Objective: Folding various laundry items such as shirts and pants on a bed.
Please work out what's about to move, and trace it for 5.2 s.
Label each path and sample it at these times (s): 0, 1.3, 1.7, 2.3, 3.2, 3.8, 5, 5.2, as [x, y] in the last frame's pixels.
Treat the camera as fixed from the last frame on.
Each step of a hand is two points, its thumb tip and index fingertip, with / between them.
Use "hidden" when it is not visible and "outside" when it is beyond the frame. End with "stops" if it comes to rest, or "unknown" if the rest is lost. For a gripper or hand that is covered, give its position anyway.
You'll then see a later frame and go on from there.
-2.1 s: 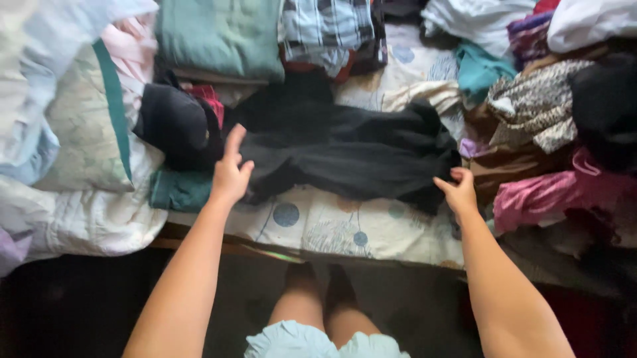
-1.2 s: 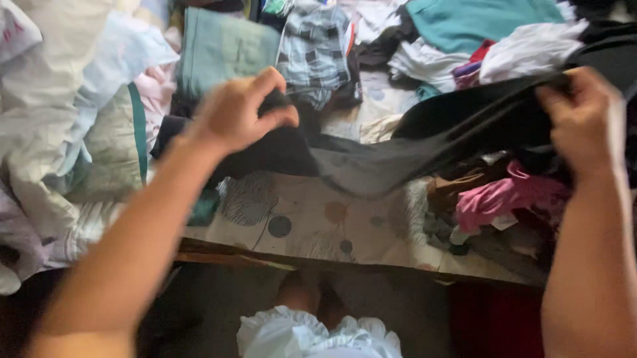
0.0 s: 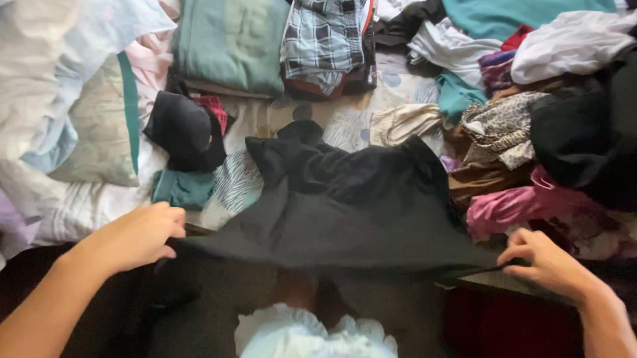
black T-shirt: [348, 209] [360, 80] [323, 208] [344, 81] [337, 167] [337, 171] [343, 166] [343, 165]
left hand: [172, 257]/[178, 241] outside [201, 181]/[194, 185] [123, 27]/[127, 21] [204, 187]/[203, 189] [202, 189]/[203, 193] [269, 137]/[279, 128] [266, 155]/[267, 152]

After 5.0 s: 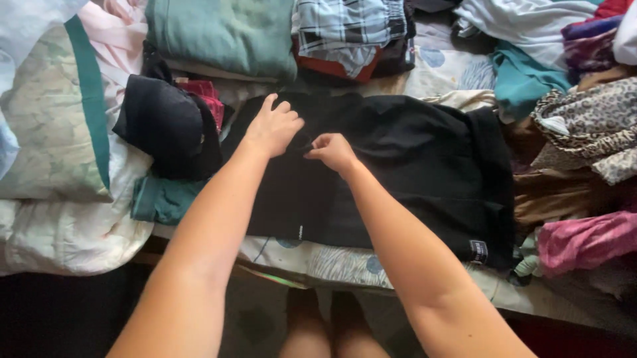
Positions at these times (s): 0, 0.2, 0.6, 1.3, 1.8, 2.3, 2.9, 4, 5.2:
black T-shirt: [373, 174] [377, 178] [358, 178] [377, 188] [370, 192] [379, 194] [370, 179] [346, 209] [354, 198]
left hand: [282, 138]/[294, 125] [280, 163]/[281, 159] [279, 235]/[298, 211] [289, 123]/[285, 110] [285, 130]/[266, 130] [283, 123]/[279, 138] [249, 15]/[250, 4] [265, 184]/[272, 181] [296, 207]/[291, 177]
right hand: [306, 157]/[314, 148] [317, 171]/[321, 163] [314, 230]/[305, 216] [510, 132]/[514, 130] [500, 135]/[518, 130] [536, 110]/[535, 112] [547, 122]/[549, 118] [342, 190]/[335, 163] [464, 183]/[476, 176]

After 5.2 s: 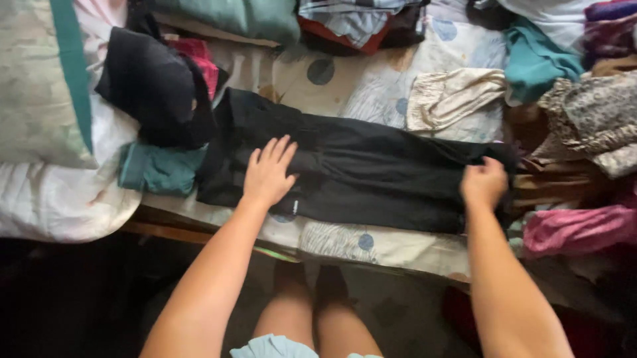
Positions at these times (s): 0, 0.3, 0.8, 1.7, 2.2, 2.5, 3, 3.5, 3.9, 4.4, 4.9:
black T-shirt: [353, 174] [348, 173] [361, 177] [300, 161] [333, 123] [337, 148] [353, 144] outside outside outside outside
left hand: [296, 177]/[292, 145] [291, 183]/[289, 147] [407, 217]/[410, 189] [234, 147]/[222, 120] [256, 65]/[316, 78] [299, 146]/[291, 141] [308, 128]/[293, 132] outside outside outside outside
right hand: [467, 165]/[479, 159] [480, 183]/[506, 197] [503, 194]/[518, 192] [346, 168]/[361, 165] [305, 215]/[300, 203] [338, 205]/[343, 190] [384, 172]/[377, 171] outside outside outside outside

